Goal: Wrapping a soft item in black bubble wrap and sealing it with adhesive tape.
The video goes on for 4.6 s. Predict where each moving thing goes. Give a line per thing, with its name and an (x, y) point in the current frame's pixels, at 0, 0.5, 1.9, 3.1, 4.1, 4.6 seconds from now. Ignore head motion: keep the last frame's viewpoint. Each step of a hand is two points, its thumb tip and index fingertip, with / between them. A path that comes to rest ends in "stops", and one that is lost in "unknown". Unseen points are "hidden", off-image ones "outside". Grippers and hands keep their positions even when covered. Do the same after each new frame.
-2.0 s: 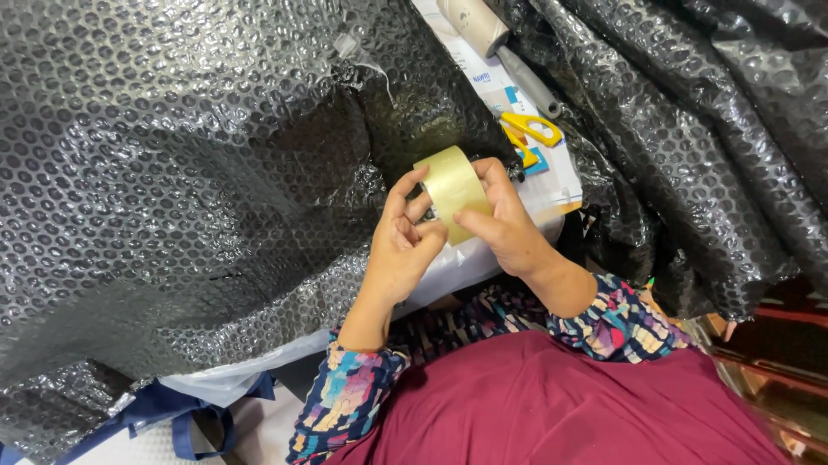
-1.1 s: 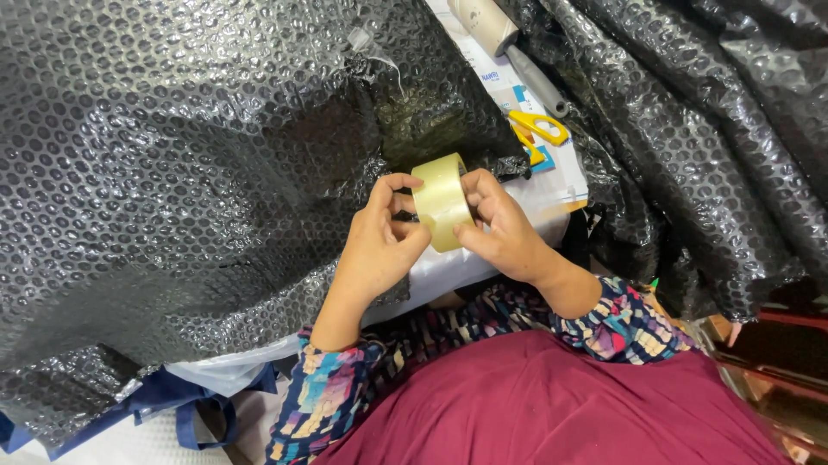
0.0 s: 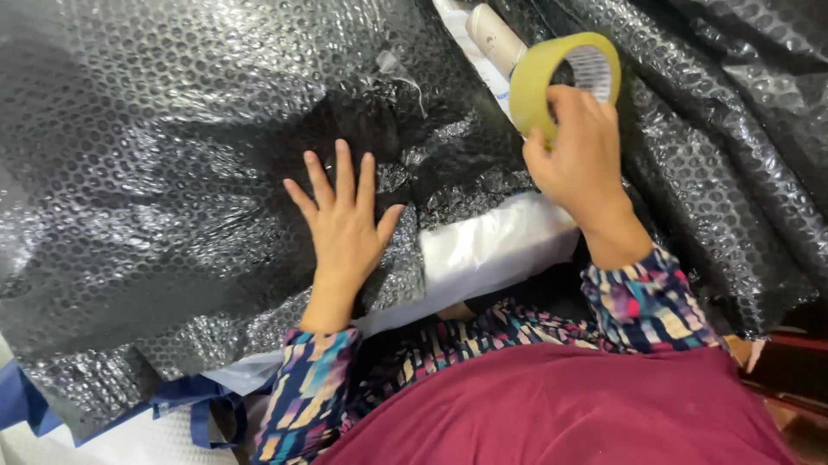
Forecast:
roll of clear yellowish packing tape: (564, 85) (515, 103) stops
black bubble wrap sheet: (239, 168) (232, 166) (247, 160) (229, 167) (273, 191) (253, 180)
left hand: (404, 206)/(368, 154) (375, 207)/(370, 160) (284, 254)/(257, 217) (239, 245)/(234, 249) (284, 332)/(280, 322) (245, 226)/(181, 181)
right hand: (540, 132)/(546, 101) (404, 206)/(390, 191) (365, 242)/(309, 214) (393, 191)/(407, 198) (474, 251)/(466, 233) (525, 143)/(525, 104)

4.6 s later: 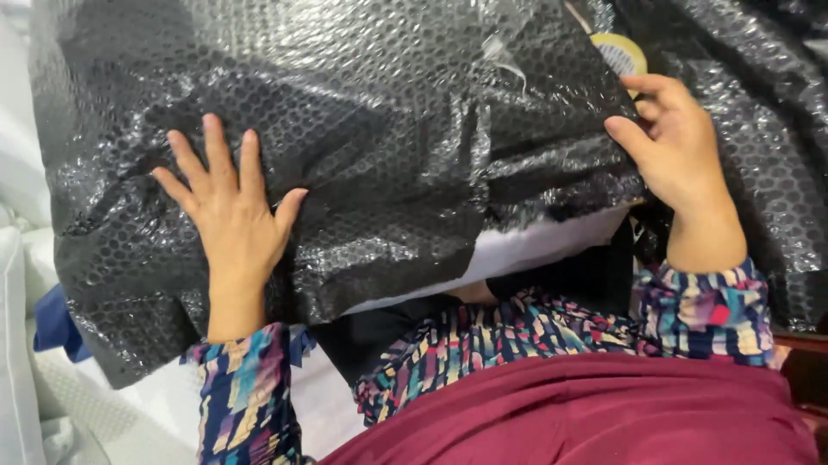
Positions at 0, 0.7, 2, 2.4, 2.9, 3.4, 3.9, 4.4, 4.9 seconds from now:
black bubble wrap sheet: (323, 136) (339, 126) (373, 126) (360, 130) (358, 123) (358, 120) (363, 116) (343, 119) (345, 107)
left hand: (309, 181)/(254, 127) (372, 174)/(322, 122) (232, 242)/(231, 235) (299, 274)/(286, 251) (281, 255)/(294, 258) (282, 248)/(291, 237) (278, 252)/(284, 246) (312, 289)/(278, 245) (486, 202)/(492, 166)
right hand: (617, 128)/(626, 83) (589, 131)/(600, 73) (379, 294)/(352, 239) (398, 204)/(374, 196) (398, 223)/(395, 203) (422, 186)/(415, 186) (434, 215)/(417, 205) (483, 203)/(480, 161) (535, 222)/(540, 187)

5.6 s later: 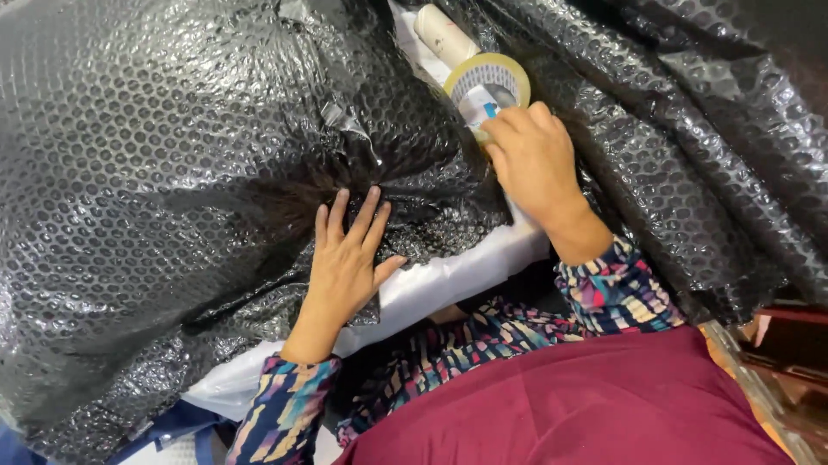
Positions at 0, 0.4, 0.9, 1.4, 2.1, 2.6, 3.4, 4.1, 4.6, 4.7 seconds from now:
roll of clear yellowish packing tape: (488, 93) (516, 89) (426, 210) (393, 260) (397, 259) (398, 266) (395, 259) stops
black bubble wrap sheet: (213, 181) (212, 193) (154, 255) stops
left hand: (408, 257)/(386, 203) (414, 262)/(382, 204) (424, 279)/(398, 227) (399, 280)/(395, 261) (406, 277)/(403, 267) (402, 295)/(408, 263) (400, 291)/(397, 248) (394, 290)/(397, 250) (398, 285)/(400, 254) (390, 280)/(398, 253)
right hand: (484, 145)/(481, 128) (539, 128)/(548, 98) (447, 260)/(457, 241) (405, 273)/(401, 259) (401, 269)/(404, 275) (411, 253)/(401, 255) (394, 276)/(397, 274) (388, 269)/(389, 271) (397, 271)/(392, 276) (398, 274)/(392, 274)

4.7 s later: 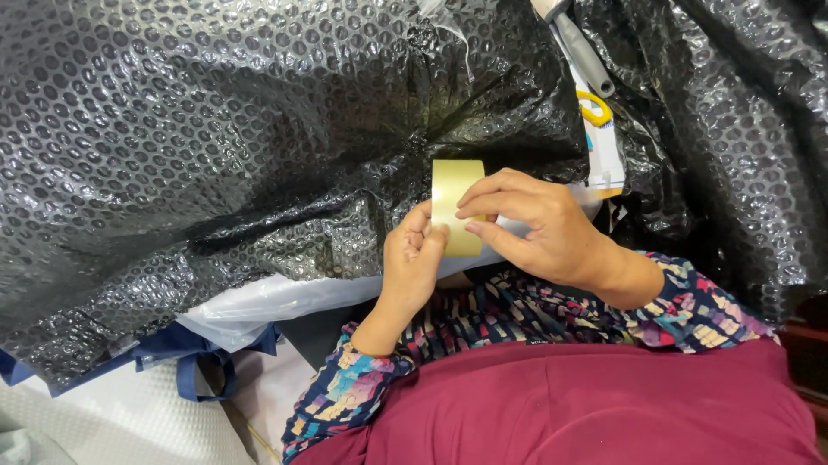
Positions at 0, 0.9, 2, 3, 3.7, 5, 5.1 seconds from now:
left hand: (439, 230)/(451, 203) (424, 225)/(450, 208) (429, 228)/(453, 200) (441, 230)/(453, 200) (412, 210)/(453, 204) (432, 219)/(454, 232) (437, 229)/(455, 228)
right hand: (472, 221)/(464, 220) (450, 245)/(461, 161) (448, 235)/(460, 161) (452, 218)/(443, 219) (438, 225)/(446, 223) (454, 228)/(456, 221) (458, 220)/(459, 229)

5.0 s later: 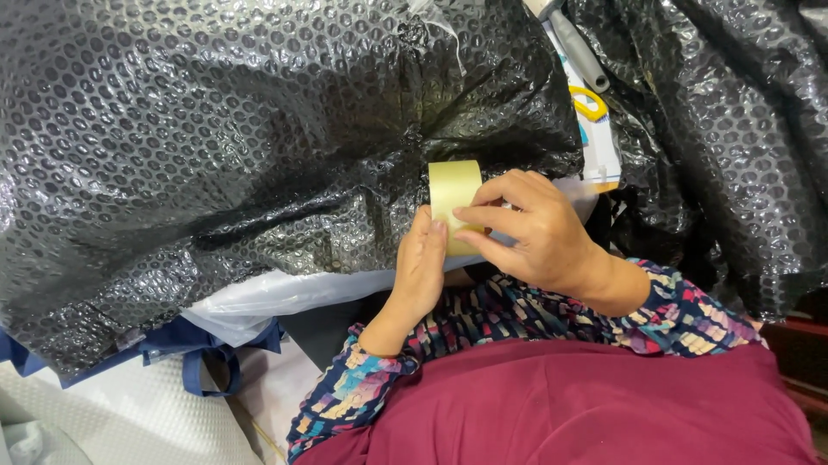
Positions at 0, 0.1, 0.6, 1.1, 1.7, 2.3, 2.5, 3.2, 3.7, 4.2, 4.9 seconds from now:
roll of clear yellowish packing tape: (455, 207) (456, 205) (455, 202) (450, 190) (443, 197) (435, 205) (437, 204) (442, 206) (453, 203) (461, 199) (467, 197)
left hand: (437, 215)/(459, 228) (442, 224)/(460, 224) (442, 235)/(457, 222) (441, 218)/(456, 203) (433, 239)/(410, 198) (428, 245)/(397, 212) (421, 245)/(400, 212) (427, 244)/(403, 220) (450, 243)/(418, 211) (460, 233)/(434, 197) (455, 233)/(442, 195)
right hand: (459, 224)/(461, 217) (463, 215)/(464, 224) (474, 206)/(462, 214) (471, 230)/(477, 181) (459, 226)/(454, 200) (450, 238)/(443, 211) (453, 237)/(446, 209) (457, 240)/(448, 213) (478, 228)/(475, 167) (472, 203)/(473, 209) (466, 202)/(470, 204)

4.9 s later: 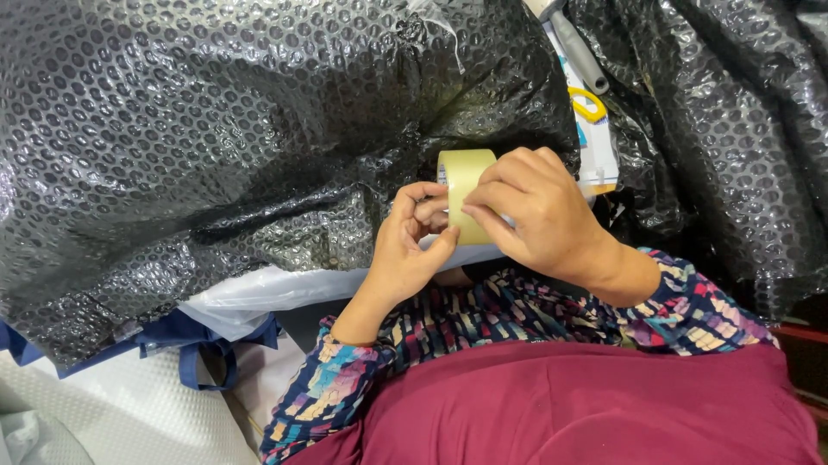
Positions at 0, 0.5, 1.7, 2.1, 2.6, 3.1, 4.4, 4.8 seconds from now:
left hand: (455, 232)/(442, 194) (459, 233)/(446, 200) (464, 230)/(442, 186) (464, 232)/(442, 188) (465, 240)/(452, 181) (476, 215)/(467, 214) (476, 215)/(456, 201) (480, 217)/(459, 201)
right hand: (466, 200)/(470, 203) (462, 198)/(468, 203) (471, 194)/(470, 201) (476, 189)/(481, 193) (480, 198)/(470, 188) (488, 185)/(485, 153) (497, 216)/(480, 215) (509, 217)/(497, 205)

